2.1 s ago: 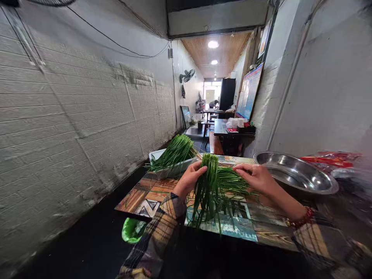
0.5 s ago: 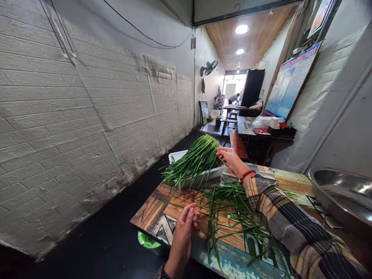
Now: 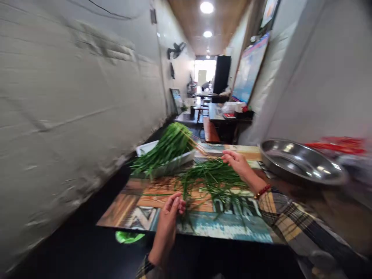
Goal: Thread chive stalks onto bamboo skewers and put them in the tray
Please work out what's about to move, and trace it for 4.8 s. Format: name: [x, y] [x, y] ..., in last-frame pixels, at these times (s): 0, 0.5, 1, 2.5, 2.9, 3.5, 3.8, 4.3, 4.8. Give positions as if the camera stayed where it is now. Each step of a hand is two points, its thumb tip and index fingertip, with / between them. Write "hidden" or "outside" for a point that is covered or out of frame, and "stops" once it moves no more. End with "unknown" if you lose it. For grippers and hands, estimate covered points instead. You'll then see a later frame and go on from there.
thin bamboo skewer: hidden hidden hidden [349, 233] [321, 232] [273, 231] [260, 239] [265, 201] [271, 186]
left hand: [180, 199]/[181, 196] [246, 222]/[242, 215] [250, 187]/[244, 180] [262, 216]/[264, 217] [261, 216]/[264, 218] [279, 234]/[278, 238] [269, 236]/[264, 246] [248, 194]/[248, 193] [228, 166]/[226, 158]
right hand: [224, 155]/[220, 154] [291, 229]/[281, 226] [296, 193]/[288, 189] [361, 250]/[363, 252] unknown

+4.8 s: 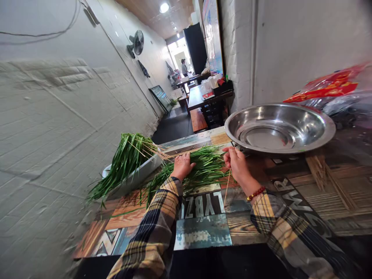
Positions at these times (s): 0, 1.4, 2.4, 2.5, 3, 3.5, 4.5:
thin bamboo skewer: [228, 180] [236, 191] [240, 198] [240, 199] [234, 197] [239, 196] [238, 200]
left hand: [194, 164]/[191, 155] [189, 180]/[189, 171] [211, 170]/[213, 168] [212, 171]/[213, 169] [205, 166]/[208, 167] [206, 167]/[208, 166] [211, 170]/[214, 171]
right hand: [229, 146]/[223, 152] [221, 152]/[216, 155] [219, 164]/[215, 164] [219, 164]/[214, 165] [215, 170]/[211, 171] [221, 164]/[217, 166] [215, 170]/[215, 172]

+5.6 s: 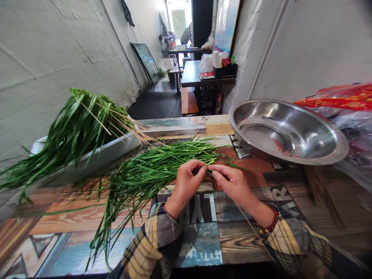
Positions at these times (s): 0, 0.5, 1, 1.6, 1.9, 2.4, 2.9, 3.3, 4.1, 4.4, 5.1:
left hand: [205, 167]/[207, 170] [205, 168]/[208, 170] [206, 168]/[210, 170] [206, 168]/[208, 169] [206, 169]/[209, 171] [210, 171]/[213, 175] [208, 170]/[212, 171] [199, 162]/[204, 161] [199, 165]/[204, 164] [205, 166]/[208, 166] [203, 165]/[206, 168]
right hand: [213, 172]/[207, 169] [214, 173]/[206, 168] [214, 173]/[207, 169] [214, 172]/[209, 172] [213, 172]/[211, 175] [213, 171]/[215, 179] [212, 171]/[212, 178] [210, 175]/[212, 183] [213, 172]/[212, 179] stops

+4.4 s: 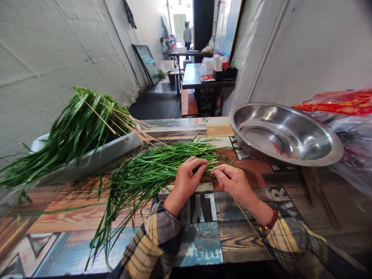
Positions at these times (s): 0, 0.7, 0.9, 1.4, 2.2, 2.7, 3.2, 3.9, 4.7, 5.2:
small bunch of chive stalks: [210, 170] [210, 170] [210, 171] [210, 171] [213, 169] [207, 177] [208, 174] [209, 171] stops
left hand: [206, 165]/[210, 166] [205, 165]/[208, 168] [204, 165]/[207, 168] [205, 166]/[208, 169] [211, 170]/[215, 173] [201, 168]/[205, 166] [201, 163]/[203, 165] [202, 165]/[204, 166] [205, 165]/[206, 169] [204, 165]/[206, 168]
right hand: [214, 171]/[213, 178] [213, 172]/[211, 178] [213, 173]/[211, 180] [213, 173]/[211, 179] [215, 170]/[216, 180] [209, 179]/[212, 188] [211, 177]/[213, 185] [213, 173]/[212, 179] stops

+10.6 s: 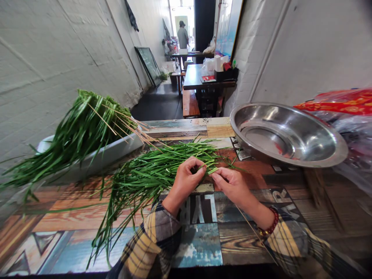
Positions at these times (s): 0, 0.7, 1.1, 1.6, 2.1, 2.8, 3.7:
left hand: [205, 167]/[204, 171] [209, 171]/[208, 176] [200, 164]/[206, 161] [206, 169]/[212, 168] [205, 166]/[207, 169] [205, 167]/[209, 170] [209, 170]/[211, 174]

